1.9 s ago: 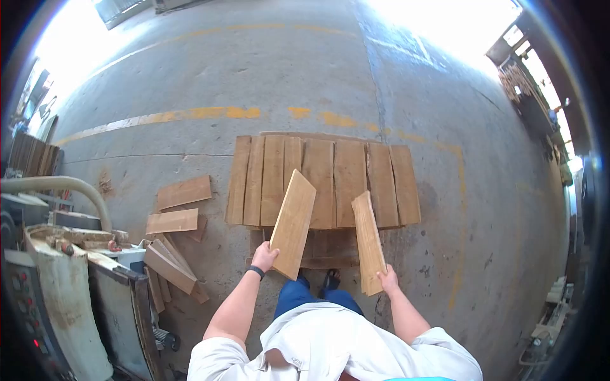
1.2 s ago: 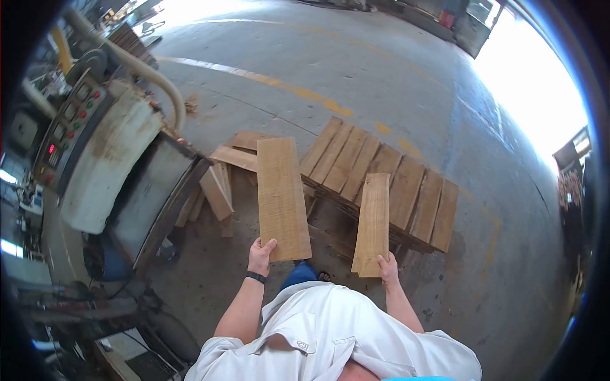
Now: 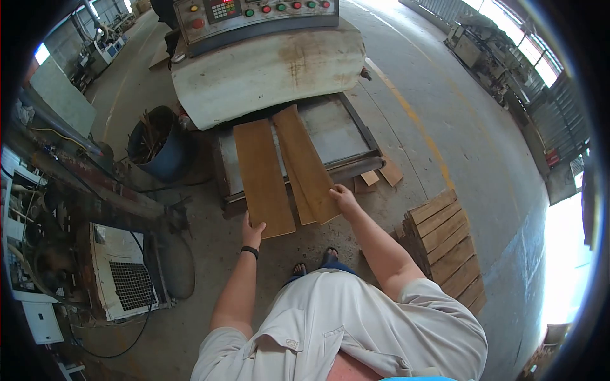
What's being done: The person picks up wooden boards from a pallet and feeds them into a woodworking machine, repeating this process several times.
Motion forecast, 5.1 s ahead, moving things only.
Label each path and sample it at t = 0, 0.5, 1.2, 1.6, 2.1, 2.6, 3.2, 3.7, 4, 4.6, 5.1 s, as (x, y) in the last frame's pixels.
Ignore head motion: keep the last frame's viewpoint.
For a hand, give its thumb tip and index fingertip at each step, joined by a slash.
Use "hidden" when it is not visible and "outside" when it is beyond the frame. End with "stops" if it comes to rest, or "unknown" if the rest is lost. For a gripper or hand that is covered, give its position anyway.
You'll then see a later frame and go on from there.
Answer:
wide wooden board: (263, 178) (267, 172) (271, 161) (267, 154) (257, 136) (254, 129) (252, 122) (250, 119) (250, 116) hidden hidden
narrow wooden board: (297, 181) (302, 164) (301, 157) (298, 148) (286, 130) (283, 122) (278, 114) (277, 109) (278, 102) hidden hidden
narrow wavy-edged wooden board: (306, 164) (334, 159) (330, 141) (324, 130) (308, 113) (303, 106) (299, 100) (299, 100) (298, 96) hidden hidden
left hand: (263, 223)/(249, 210) (269, 220)/(255, 206) (293, 223)/(285, 193) (286, 211)/(282, 184) (269, 172)/(266, 147) (262, 156)/(262, 133) (258, 140)/(254, 123) (260, 138)/(255, 124) (259, 133)/(254, 120) (336, 182)/(341, 172) (347, 257)/(352, 251)
right hand: (329, 190)/(329, 186) (356, 187)/(355, 182) (337, 208)/(327, 185) (333, 190)/(321, 171) (313, 156)/(302, 138) (305, 140)/(294, 123) (298, 126)/(292, 113) (294, 117)/(288, 107) (301, 126)/(297, 116) (368, 233)/(370, 230) (318, 359)/(319, 359)

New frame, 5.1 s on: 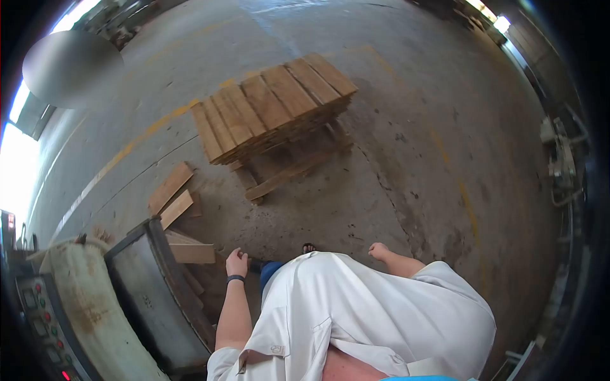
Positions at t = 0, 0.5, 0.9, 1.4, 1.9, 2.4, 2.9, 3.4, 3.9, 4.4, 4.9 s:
wide live-edge wooden board: (313, 82) (313, 82) (313, 82) (313, 82) (313, 82) (309, 80) (311, 72) (303, 79) (299, 79) (301, 75) (289, 81)
left hand: (246, 255)/(240, 249) (269, 252)/(264, 249) (261, 178)/(257, 177) (283, 124)/(278, 125) (317, 117)/(313, 119) (324, 104)/(321, 105) (320, 90)/(321, 96) (306, 86)/(303, 88) (298, 81)/(296, 85) (302, 75)/(297, 79) (289, 80)/(282, 82)
right hand: (368, 254)/(369, 251) (361, 226)/(361, 222) (361, 175)/(362, 174) (351, 116)/(351, 117) (335, 92)/(340, 92) (331, 93)/(336, 95) (331, 85)/(332, 86) (348, 83)/(354, 88) (349, 84)/(357, 85) (345, 88)/(347, 90) (350, 80)/(351, 80)

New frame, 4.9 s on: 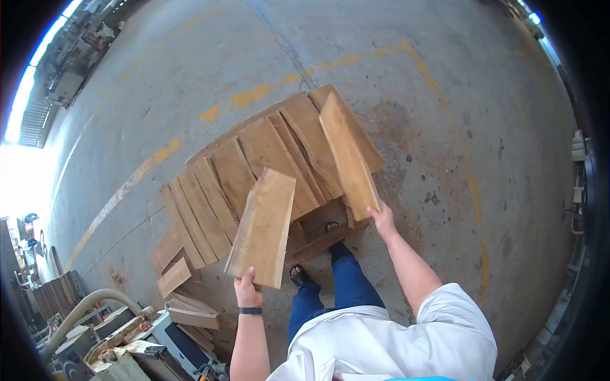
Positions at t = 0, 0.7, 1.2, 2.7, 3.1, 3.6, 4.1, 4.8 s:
wide live-edge wooden board: (262, 229) (218, 333) outside outside outside outside outside outside
broad wooden board: (349, 157) (340, 260) (295, 292) outside outside outside outside outside
left hand: (252, 269)/(245, 260) (223, 369)/(219, 361) outside outside outside outside outside outside
right hand: (370, 209)/(373, 200) (353, 284)/(355, 273) (324, 312)/(321, 302) outside outside outside outside outside

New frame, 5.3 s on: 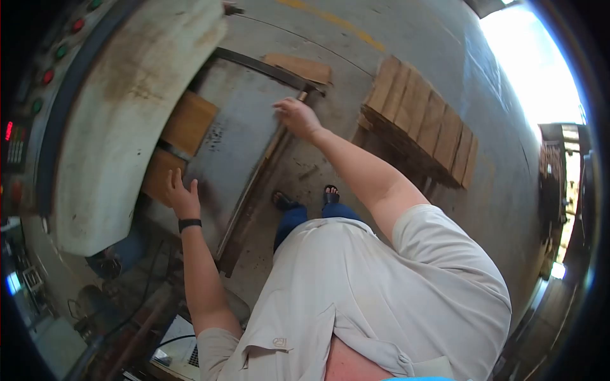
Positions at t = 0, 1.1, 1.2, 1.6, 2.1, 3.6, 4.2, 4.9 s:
narrow wooden plank: (383, 84) (383, 84) (383, 84) (383, 84) (383, 84) (384, 87) (384, 101) (401, 93)
narrow wooden plank: (396, 92) (396, 92) (396, 92) (396, 92) (396, 92) (396, 92) (395, 107) (410, 97)
medium-width wooden plank: (409, 101) (409, 101) (409, 101) (409, 101) (409, 101) (409, 101) (409, 112) (429, 103)
narrow wooden plank: (419, 110) (419, 110) (419, 110) (419, 110) (419, 110) (421, 114) (420, 122) (439, 112)
left hand: (193, 180)/(179, 169) (302, 250)/(299, 244) (308, 234)/(306, 229) (362, 102)/(367, 105) (413, 70)/(415, 69) (384, 114)/(374, 104) (387, 125)/(383, 126) (405, 105)/(400, 104)
right hand: (281, 115)/(276, 106) (394, 264)/(395, 262) (395, 260)/(395, 257) (404, 233)/(404, 230) (418, 192)/(417, 190) (413, 134)/(420, 137) (418, 141)/(414, 145) (437, 126)/(435, 126)

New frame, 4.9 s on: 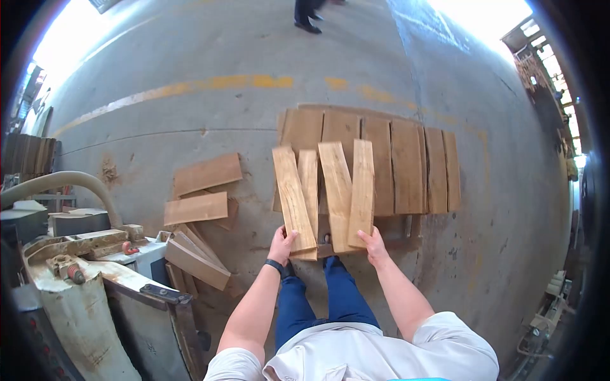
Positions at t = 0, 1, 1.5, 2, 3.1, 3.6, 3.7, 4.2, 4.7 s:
narrow wooden plank: (294, 198) (192, 373) outside outside outside outside outside outside (150, 380)
narrow wooden plank: (309, 195) (195, 368) outside outside outside outside outside (150, 375) (143, 371)
medium-width wooden plank: (337, 195) (250, 310) (207, 362) (174, 361) (170, 373) (162, 367) (160, 365) (145, 356) (141, 352)
narrow wooden plank: (362, 193) (272, 290) (203, 353) (169, 353) (160, 363) (150, 354) (148, 353) (134, 346) (128, 341)
left hand: (296, 231)/(292, 225) outside outside outside outside outside outside outside/(161, 380) (162, 380)/(148, 375)
right hand: (359, 233)/(360, 224) (315, 348)/(309, 328) outside/(243, 367) (207, 379)/(204, 367) outside (204, 380)/outside (197, 378)/(179, 379) (165, 370)/(151, 369) (152, 365)/(140, 363)

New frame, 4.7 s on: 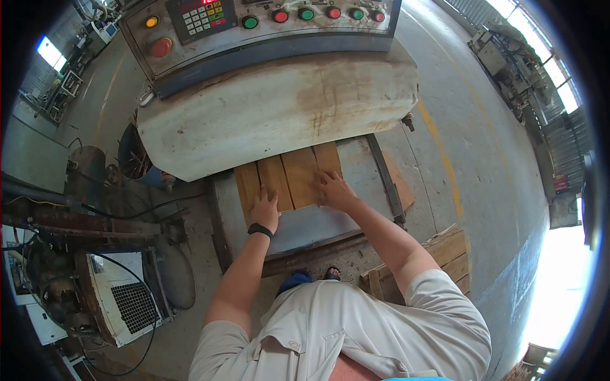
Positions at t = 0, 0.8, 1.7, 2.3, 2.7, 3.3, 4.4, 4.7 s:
narrow wooden plank: (274, 182) (272, 170) hidden hidden hidden hidden hidden hidden
medium-width wooden plank: (302, 177) (296, 164) hidden hidden hidden hidden hidden hidden
narrow wooden plank: (328, 165) (324, 153) hidden hidden hidden hidden hidden hidden
left hand: (279, 213)/(276, 191) (272, 185)/(265, 166) (299, 165)/(304, 166) (362, 324)/(365, 320) (346, 328)/(346, 322) (427, 323)/(429, 319) (473, 352)/(474, 348) (466, 335)/(467, 332)
right hand: (322, 204)/(312, 185) (311, 176)/(305, 158) (387, 298)/(387, 295) outside/(323, 380) outside outside (464, 375)/(461, 367) (467, 360)/(463, 353)

